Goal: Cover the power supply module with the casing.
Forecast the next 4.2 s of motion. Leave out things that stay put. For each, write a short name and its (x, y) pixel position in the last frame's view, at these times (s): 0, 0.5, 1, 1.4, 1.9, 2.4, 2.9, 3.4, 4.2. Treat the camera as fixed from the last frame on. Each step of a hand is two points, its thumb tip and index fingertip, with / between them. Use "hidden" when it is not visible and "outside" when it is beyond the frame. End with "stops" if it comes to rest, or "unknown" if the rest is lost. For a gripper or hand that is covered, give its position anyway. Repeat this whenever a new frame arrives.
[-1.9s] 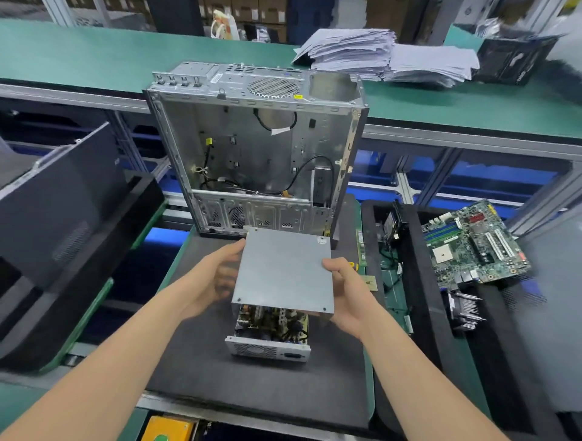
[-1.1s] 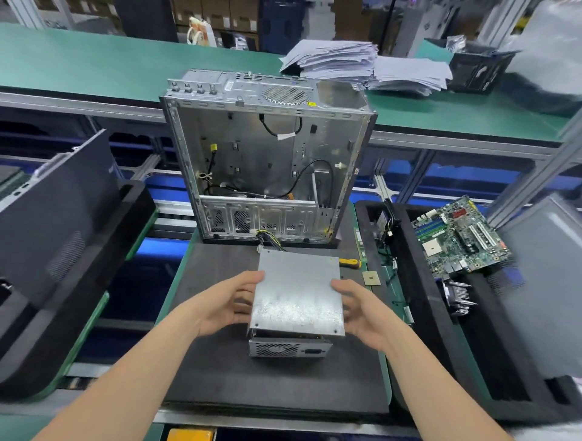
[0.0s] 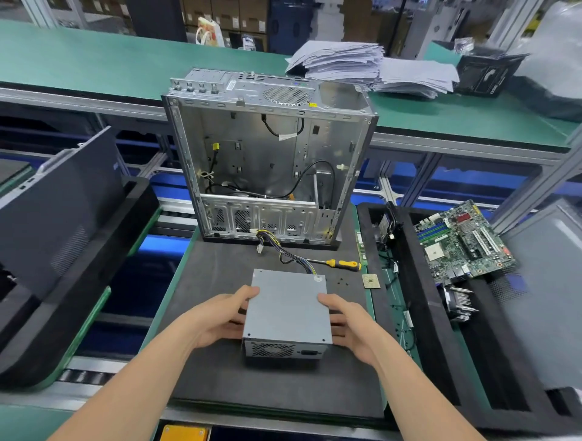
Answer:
grey metal power supply cover: (287, 306) (288, 304) (288, 304) (287, 304) (289, 305) (289, 306) (289, 307) (290, 310) (267, 287)
power supply module with cables: (286, 347) (286, 347) (286, 347) (286, 347) (286, 347) (286, 347) (287, 349) (287, 353) (270, 294)
left hand: (257, 291)/(264, 313) (258, 290)/(261, 307) (258, 290)/(259, 310) (256, 287)/(250, 301) (275, 284)/(260, 272) (277, 293)/(254, 275) (260, 294)/(259, 309) (256, 296)/(252, 311) (220, 264)/(232, 265)
right hand: (315, 301)/(311, 308) (316, 297)/(313, 300) (315, 298)/(312, 301) (315, 297)/(312, 299) (319, 290)/(321, 298) (316, 280)/(314, 283) (317, 281)/(312, 285) (320, 278)/(320, 295) (294, 291)/(298, 289)

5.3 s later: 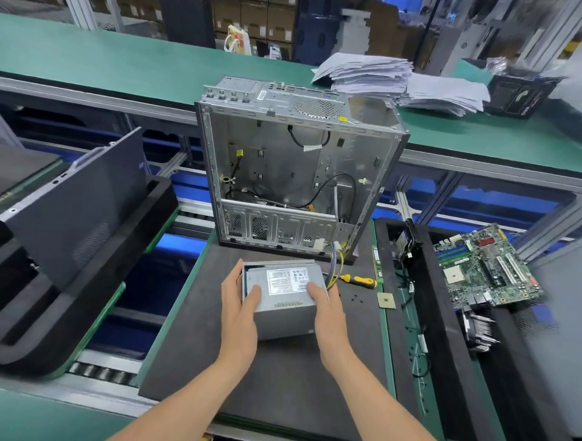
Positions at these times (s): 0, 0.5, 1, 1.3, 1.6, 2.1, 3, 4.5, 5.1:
left hand: (258, 287)/(244, 260) (273, 291)/(242, 259) (266, 296)/(242, 261) (259, 277)/(245, 263) (257, 279)/(245, 261) (255, 284)/(240, 260) (252, 269)/(245, 257) (250, 266)/(253, 260) (236, 265)/(254, 259)
right hand: (310, 284)/(312, 270) (301, 286)/(310, 275) (310, 280)/(307, 274) (306, 280)/(303, 271) (306, 275)/(308, 266) (294, 278)/(308, 264) (299, 276)/(296, 269) (301, 273)/(298, 264) (317, 268)/(301, 266)

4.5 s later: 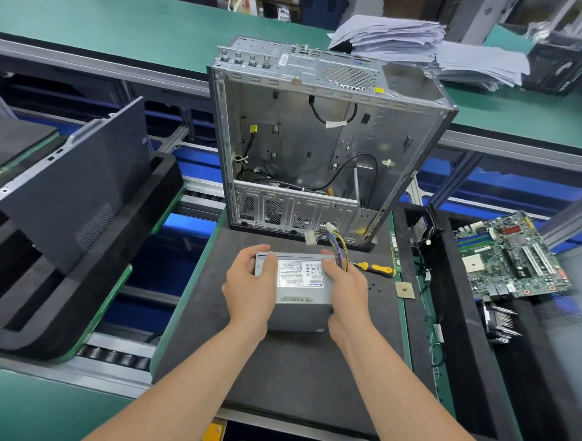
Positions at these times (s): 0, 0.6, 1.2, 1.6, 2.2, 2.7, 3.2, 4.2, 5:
grey metal power supply cover: (298, 291) (296, 290) (284, 304) (284, 296) (295, 301) (294, 303) (295, 303) (292, 299) (294, 292)
power supply module with cables: (297, 295) (296, 292) (287, 308) (285, 306) (296, 309) (295, 312) (296, 311) (293, 308) (295, 301)
left hand: (268, 255)/(270, 249) (253, 255)/(271, 248) (265, 220)/(265, 252) (286, 248)/(263, 250) (295, 350)/(323, 270) (310, 356)/(321, 280) (308, 357)/(324, 281) (319, 326)/(309, 271) (320, 314)/(306, 253)
right hand: (322, 263)/(318, 253) (339, 258)/(322, 256) (332, 267)/(315, 269) (334, 268)/(324, 275) (329, 287)/(334, 298) (325, 326)/(324, 312) (321, 313)/(311, 308) (329, 302)/(315, 304) (330, 270)/(322, 280)

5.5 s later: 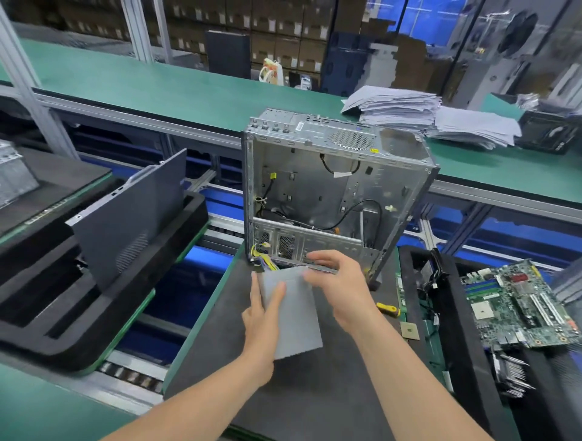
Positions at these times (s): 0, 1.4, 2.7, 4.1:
grey metal power supply cover: (293, 312) (283, 289) (310, 299) (310, 298)
power supply module with cables: (291, 314) (281, 293) (309, 303) (309, 302)
left hand: (285, 282)/(258, 268) (269, 252)/(278, 251) (283, 260)/(287, 279) (288, 266)/(287, 280)
right hand: (303, 274)/(306, 259) (308, 278)/(314, 278) (338, 267)/(332, 280) (328, 267)/(328, 276)

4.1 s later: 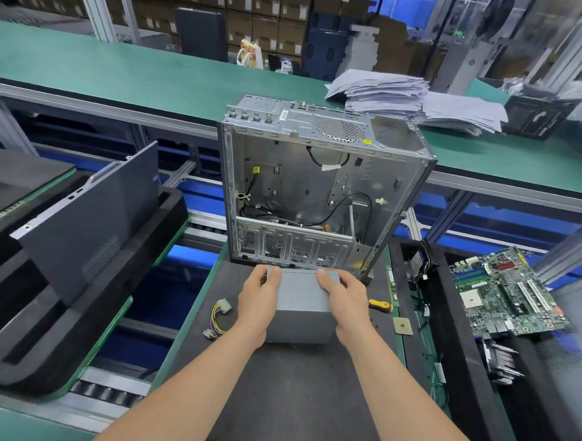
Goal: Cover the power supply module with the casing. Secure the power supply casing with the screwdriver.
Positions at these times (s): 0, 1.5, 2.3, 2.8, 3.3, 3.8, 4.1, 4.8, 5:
grey metal power supply cover: (301, 304) (293, 321) (300, 322) (306, 325) (305, 330) (299, 334) stops
power supply module with cables: (300, 307) (294, 329) (301, 329) (305, 332) (303, 337) (297, 341) stops
yellow-handled screwdriver: (378, 305) (378, 305) (378, 305) (378, 305) (378, 305) (382, 303) (401, 304) (425, 288) (424, 275)
left hand: (276, 269)/(276, 284) (257, 301)/(249, 311) (265, 296)/(253, 290) (318, 302)/(298, 273) (312, 302)/(277, 276) (353, 301)/(348, 300) (359, 313)/(359, 310) (359, 296)/(360, 295) (337, 281)/(338, 277)
right hand: (319, 268)/(319, 277) (325, 296)/(317, 309) (341, 293)/(332, 294) (362, 291)/(359, 295) (330, 311)/(343, 300) (385, 298)/(379, 290) (386, 309)/(380, 303) (400, 295)/(394, 290) (393, 278)/(388, 275)

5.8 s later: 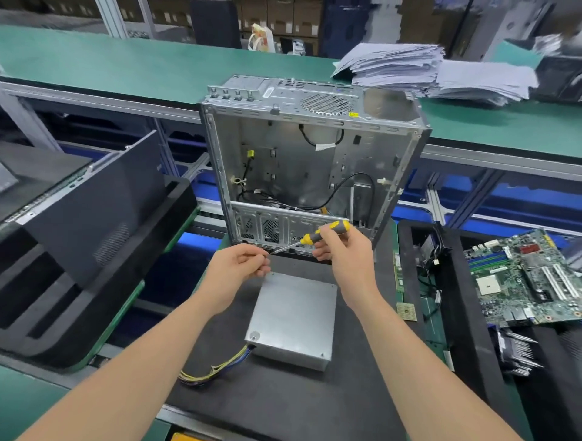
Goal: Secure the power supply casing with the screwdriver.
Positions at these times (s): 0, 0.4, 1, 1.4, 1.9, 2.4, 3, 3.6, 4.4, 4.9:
yellow-handled screwdriver: (312, 237) (284, 233) (261, 230) (262, 235) (241, 243) (236, 242) (232, 238) (217, 227) (207, 240) (232, 233)
small screw: (269, 255) (269, 254) (270, 263) (276, 264) (274, 272) stops
left hand: (260, 259)/(266, 255) (263, 260)/(267, 256) (263, 266)/(267, 265) (271, 265)/(275, 268) (269, 270)/(274, 267) (255, 273)/(273, 269) (275, 272)/(273, 273) (272, 273)/(270, 275) (270, 272)/(268, 276) (272, 273)/(271, 271)
right hand: (325, 230)/(320, 238) (320, 229)/(314, 237) (301, 226)/(302, 233) (300, 225)/(305, 224) (277, 235)/(284, 233) (274, 240)/(277, 235) (252, 227)/(280, 232) (263, 243)/(263, 241) (280, 251)/(265, 257) (266, 234)/(276, 236)

